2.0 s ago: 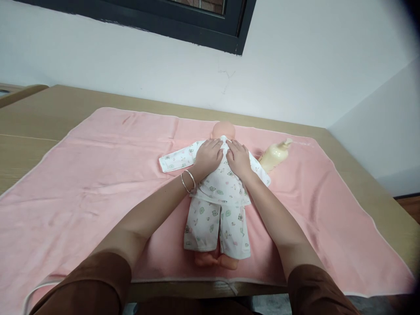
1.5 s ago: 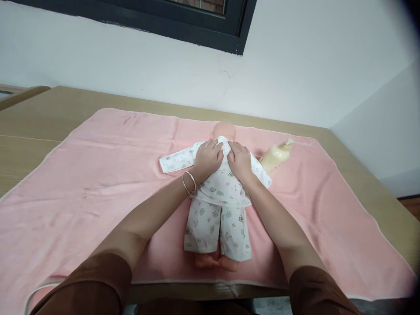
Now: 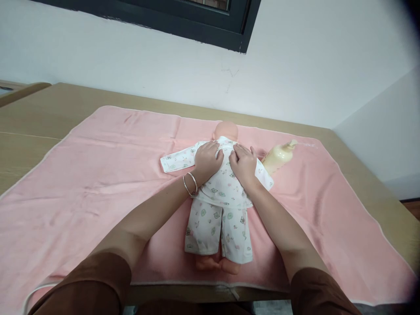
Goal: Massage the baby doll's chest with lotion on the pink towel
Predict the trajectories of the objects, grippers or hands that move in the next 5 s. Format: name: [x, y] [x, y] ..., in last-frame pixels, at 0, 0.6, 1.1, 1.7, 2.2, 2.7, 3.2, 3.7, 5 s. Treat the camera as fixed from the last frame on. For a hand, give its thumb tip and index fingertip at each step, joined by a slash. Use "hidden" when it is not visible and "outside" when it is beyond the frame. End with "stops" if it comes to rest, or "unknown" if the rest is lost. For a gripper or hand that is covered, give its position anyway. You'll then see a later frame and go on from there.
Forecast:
left hand: [220, 150]/[222, 145] [219, 150]/[221, 141] [219, 149]/[220, 140] [219, 150]/[219, 137] [222, 149]/[223, 141] [223, 150]/[225, 144] [222, 151]/[224, 147] [223, 151]/[224, 144] [220, 151]/[222, 148]
right hand: [234, 152]/[230, 146] [234, 152]/[233, 142] [234, 152]/[234, 141] [234, 152]/[234, 139] [234, 153]/[229, 141] [235, 153]/[230, 146] [235, 154]/[229, 146] [235, 154]/[228, 146] [236, 153]/[231, 147]

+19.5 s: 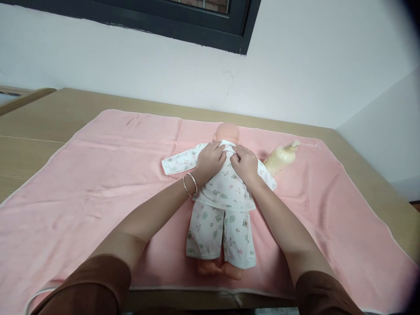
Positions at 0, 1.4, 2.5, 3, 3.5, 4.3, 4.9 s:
left hand: [223, 151]/[227, 146] [223, 151]/[226, 148] [223, 152]/[224, 153] [221, 151]/[222, 151] [221, 151]/[220, 151] [218, 149]/[220, 147] [217, 148]/[219, 144]
right hand: [235, 154]/[229, 148] [235, 155]/[231, 149] [236, 154]/[234, 153] [237, 155]/[237, 155] [235, 153]/[236, 154] [227, 157]/[222, 148] [226, 158]/[226, 141]

